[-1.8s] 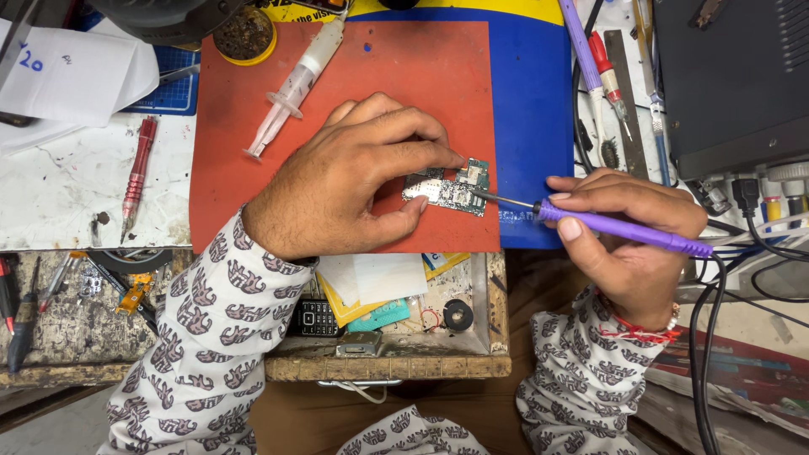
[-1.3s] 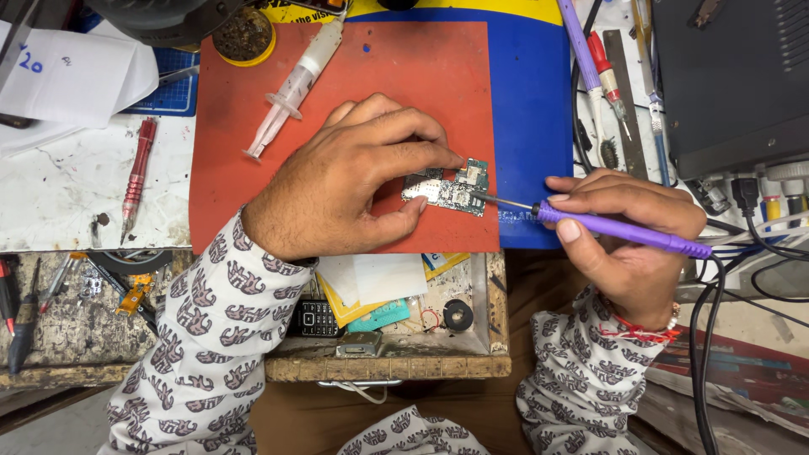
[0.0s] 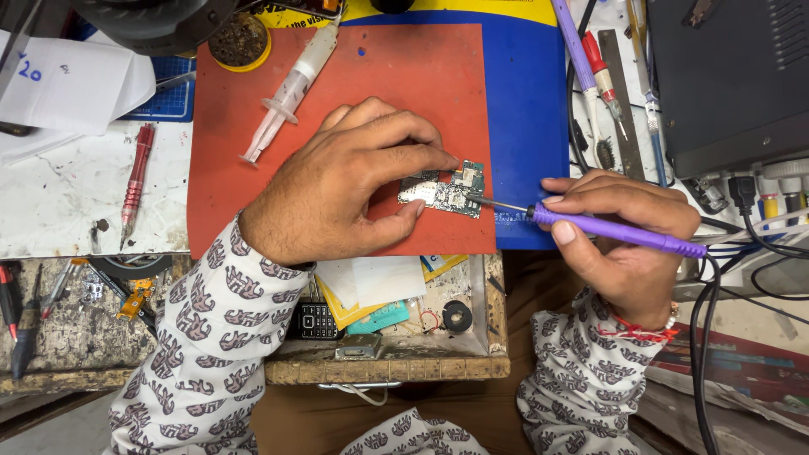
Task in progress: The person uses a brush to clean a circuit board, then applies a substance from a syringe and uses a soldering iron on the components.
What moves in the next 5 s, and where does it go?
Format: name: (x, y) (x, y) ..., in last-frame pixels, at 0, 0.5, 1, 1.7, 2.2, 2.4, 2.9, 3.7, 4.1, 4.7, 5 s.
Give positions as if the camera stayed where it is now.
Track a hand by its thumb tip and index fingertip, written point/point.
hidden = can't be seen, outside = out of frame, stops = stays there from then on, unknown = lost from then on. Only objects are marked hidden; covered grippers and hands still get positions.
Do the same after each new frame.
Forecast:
purple soldering iron: (588, 225) (588, 229) (588, 227) (588, 231) (586, 228) (587, 230) (591, 230) (585, 225) (573, 223) stops
small circuit board: (442, 188) (442, 188) (441, 189) (441, 190) (440, 191) (440, 191) (440, 192) (420, 186) stops
left hand: (409, 210)/(447, 170) (409, 211)/(447, 171) (409, 211)/(447, 171) (408, 212)/(446, 172) (408, 213)/(446, 173) (408, 213)/(446, 173) (411, 213)/(450, 167) (397, 217)/(448, 112) (396, 215)/(447, 125) stops

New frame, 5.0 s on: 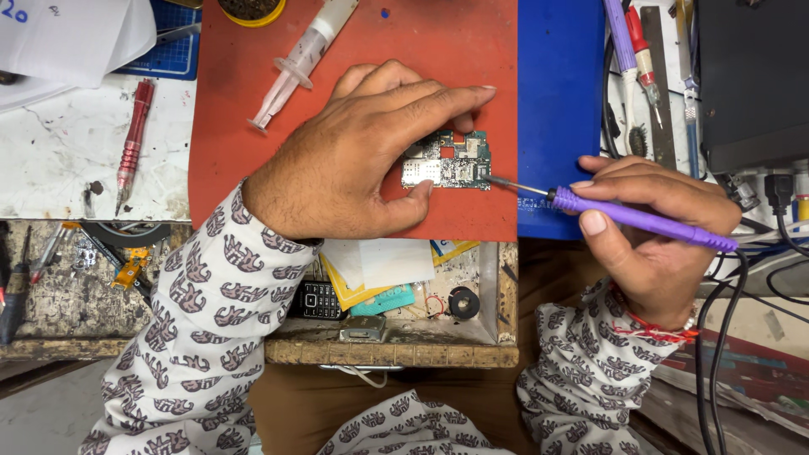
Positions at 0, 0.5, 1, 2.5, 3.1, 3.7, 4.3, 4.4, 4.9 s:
left hand: (418, 188)/(487, 91) (416, 190)/(488, 96) (416, 190)/(487, 100) (416, 193)/(484, 108) (416, 191)/(486, 103) (414, 190)/(479, 107) stops

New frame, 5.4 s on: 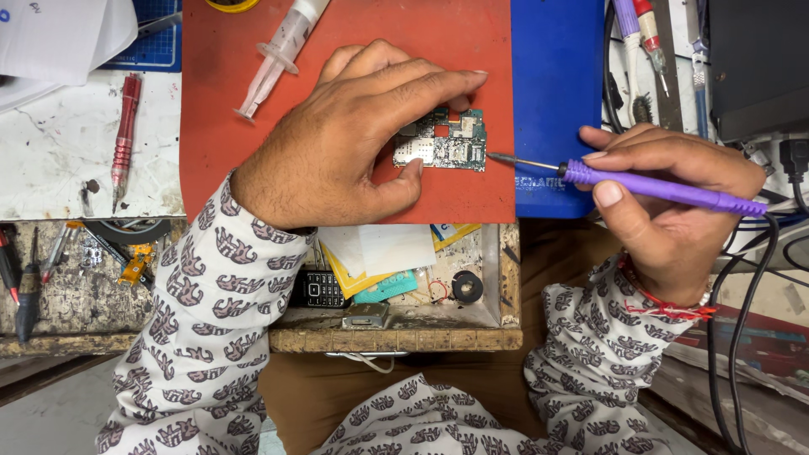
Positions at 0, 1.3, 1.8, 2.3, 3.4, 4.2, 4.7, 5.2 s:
left hand: (405, 166)/(476, 76) (402, 168)/(479, 80) (402, 168)/(475, 81) (401, 168)/(476, 82) (402, 168)/(477, 87) (406, 155)/(476, 98) stops
right hand: (600, 175)/(599, 159) (597, 170)/(598, 154) (595, 172)/(596, 153) (588, 169)/(593, 147) stops

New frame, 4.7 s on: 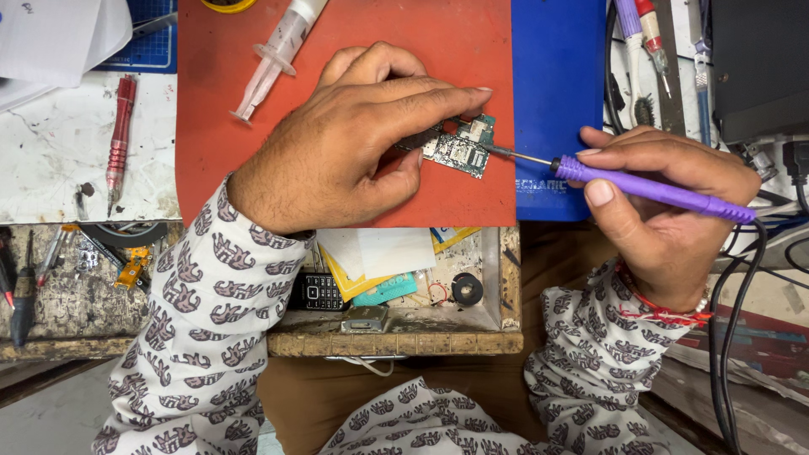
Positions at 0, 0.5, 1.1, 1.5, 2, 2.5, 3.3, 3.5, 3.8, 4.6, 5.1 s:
purple soldering iron: (617, 181) (617, 180) (616, 184) (621, 182) (638, 190) stops
left hand: (404, 158)/(478, 97) (404, 157)/(478, 97) (404, 160)/(478, 100) (405, 160)/(480, 100) (404, 163)/(480, 84) (403, 165)/(477, 88) (411, 160)/(488, 79) (411, 161)/(485, 80) (411, 162)/(483, 86) stops
right hand: (590, 171)/(592, 151) (589, 171)/(593, 151) (588, 176)/(593, 153) (590, 174)/(595, 151) (612, 181)/(611, 168) (605, 180)/(605, 167) stops

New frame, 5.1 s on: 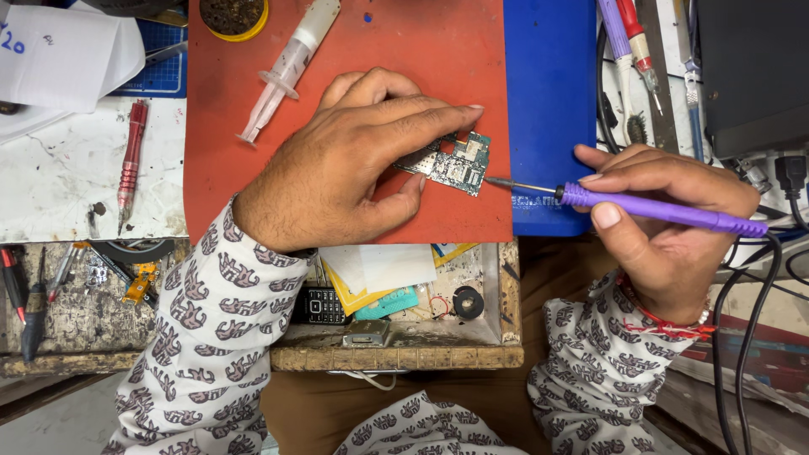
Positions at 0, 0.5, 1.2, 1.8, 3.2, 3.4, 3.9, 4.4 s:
purple soldering iron: (624, 203) (624, 206) (628, 205) (630, 205) (640, 184) (636, 192) (619, 185) (611, 182)
small circuit board: (444, 161) (443, 160) (436, 154) (436, 168) (474, 158) (469, 171) stops
left hand: (403, 182)/(474, 111) (404, 183)/(473, 113) (412, 179)/(474, 99) (372, 190)/(472, 119) (447, 211)/(495, 74) (446, 213)/(490, 79) (445, 213)/(488, 93) (444, 213)/(487, 103)
right hand: (597, 196)/(597, 179) (597, 196)/(597, 179) (607, 202)/(602, 182) (611, 198)/(609, 183) (618, 190)/(614, 167) (616, 184)/(615, 161) (593, 175)/(595, 153) (590, 173)/(592, 153)

